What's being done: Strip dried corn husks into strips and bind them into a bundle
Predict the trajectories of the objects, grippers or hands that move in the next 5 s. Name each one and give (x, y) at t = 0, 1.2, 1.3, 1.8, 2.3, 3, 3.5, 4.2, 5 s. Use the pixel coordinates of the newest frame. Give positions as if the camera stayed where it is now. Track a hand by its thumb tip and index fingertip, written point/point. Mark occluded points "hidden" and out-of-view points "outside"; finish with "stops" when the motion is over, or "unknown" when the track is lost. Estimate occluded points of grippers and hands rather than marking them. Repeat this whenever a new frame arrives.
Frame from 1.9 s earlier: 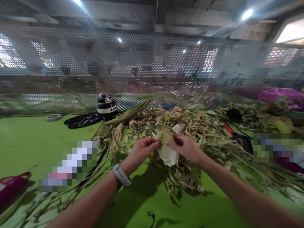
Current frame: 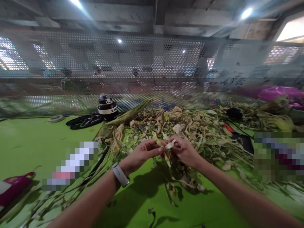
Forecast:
narrow corn husk strip: (165, 146) (161, 140) (159, 141) (158, 140) (161, 143) (159, 140) (161, 144) stops
left hand: (164, 151)/(167, 146) (159, 139)/(159, 134) (160, 141)/(160, 135) (163, 144)/(160, 138) (163, 148)/(166, 143) (162, 143)/(160, 139) (164, 149)/(164, 151) (166, 147)/(165, 143) (164, 145)/(164, 143)
right hand: (167, 145)/(170, 148) (169, 140)/(169, 151) (165, 145)/(165, 151) (164, 150)/(166, 152) (168, 144)/(169, 148) (165, 146)/(168, 140) (167, 149)/(165, 149) (167, 143)/(168, 148) (165, 149)/(165, 145)

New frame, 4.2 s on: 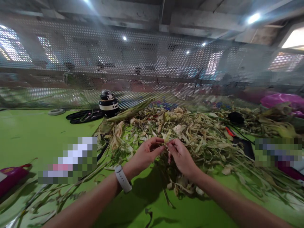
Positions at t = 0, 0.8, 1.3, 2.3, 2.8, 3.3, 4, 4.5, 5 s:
left hand: (167, 148)/(166, 144) (164, 145)/(164, 143) (163, 142)/(163, 140) (162, 141)/(162, 140) (164, 144)/(164, 142) (161, 141)/(161, 139) (163, 143)/(162, 140) (168, 150)/(169, 150) (169, 152)/(170, 151)
right hand: (167, 143)/(169, 148) (165, 149)/(166, 145) (165, 149)/(167, 146) (165, 149)/(166, 145) (165, 150)/(165, 150) (168, 147)/(169, 143) (164, 147)/(165, 153) (168, 147)/(168, 148) (169, 145)/(170, 149)

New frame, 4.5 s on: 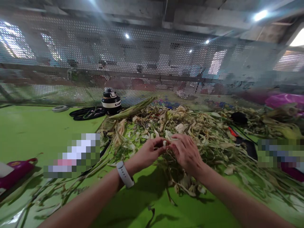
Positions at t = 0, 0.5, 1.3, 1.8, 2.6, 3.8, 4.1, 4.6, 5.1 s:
narrow corn husk strip: (166, 143) (167, 145) (165, 144) (166, 143) (167, 144) (166, 151) (161, 146) (149, 146) (150, 152)
left hand: (170, 148)/(171, 148) (172, 150)/(172, 150) (169, 148)/(166, 148) (171, 149)/(170, 147) (169, 150)/(170, 147) (170, 158)/(168, 152) (162, 152)/(161, 147) (150, 152)/(150, 148) (152, 160)/(151, 153)
right hand: (171, 146)/(170, 146) (172, 143)/(172, 147) (168, 148)/(170, 148) (170, 143)/(170, 143) (169, 146)/(174, 142) (167, 151)/(173, 148) (165, 148)/(169, 143) (150, 146)/(156, 144) (153, 153)/(157, 145)

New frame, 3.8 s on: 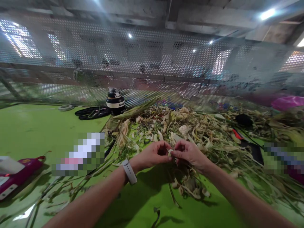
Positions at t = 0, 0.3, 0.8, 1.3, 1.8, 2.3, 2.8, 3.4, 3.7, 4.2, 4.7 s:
narrow corn husk strip: (170, 153) (166, 148) (153, 147) (155, 154) (156, 152) (156, 152) (156, 152) (157, 151) (156, 148) (153, 149) (155, 147)
left hand: (174, 160)/(172, 154) (167, 154)/(165, 149) (155, 153)/(154, 149) (156, 162)/(155, 154) (157, 150)/(156, 152) (157, 150)/(154, 155) (155, 147)/(153, 154) (157, 148)/(155, 151) (156, 147)/(156, 152) (152, 142)/(153, 148) (160, 154)/(157, 149)
right hand: (172, 152)/(177, 150) (170, 149)/(173, 145) (155, 148)/(160, 146) (157, 154)/(161, 147) (157, 153)/(160, 151) (156, 155)/(159, 153) (157, 152)/(160, 153) (157, 151)/(159, 151) (161, 143)/(162, 145) (155, 157)/(161, 164) (159, 156)/(159, 162)

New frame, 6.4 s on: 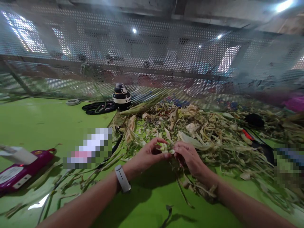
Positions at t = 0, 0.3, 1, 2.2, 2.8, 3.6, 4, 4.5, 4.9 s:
narrow corn husk strip: (166, 149) (168, 153) (168, 157) (169, 168) (169, 160) (173, 155) (172, 157) (169, 159) (167, 152)
left hand: (169, 155)/(168, 145) (173, 159)/(172, 156) (174, 164)/(171, 159) (173, 165)/(174, 168) (172, 159)/(172, 162) (170, 151)/(170, 147) (168, 150)/(169, 151) (170, 154)/(171, 159) (166, 145)/(166, 150)
right hand: (174, 148)/(178, 157) (170, 146)/(175, 159) (167, 150)/(174, 159) (168, 154)/(175, 162) (174, 141)/(178, 156) (170, 157)/(174, 155) (171, 148)/(174, 153) (169, 146)/(172, 150) (171, 149)/(171, 144)

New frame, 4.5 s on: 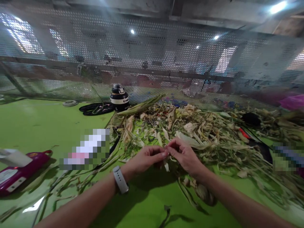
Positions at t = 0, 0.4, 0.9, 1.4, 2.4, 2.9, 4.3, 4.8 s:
narrow corn husk strip: (167, 159) (165, 151) (164, 145) (163, 151) (166, 155) (167, 149) (163, 155) (164, 150)
left hand: (168, 154)/(168, 158) (163, 145)/(164, 150) (160, 148)/(165, 139) (161, 149)/(164, 147) (163, 156)/(166, 150) (161, 146)/(163, 139) (157, 144)/(157, 146) (163, 149)/(165, 147)
right hand: (167, 146)/(170, 150) (169, 148)/(168, 144) (168, 149)/(166, 149) (170, 155)/(164, 153) (167, 155)/(167, 156) (173, 153)/(173, 156) (171, 147)/(169, 144) (172, 148)/(168, 146)

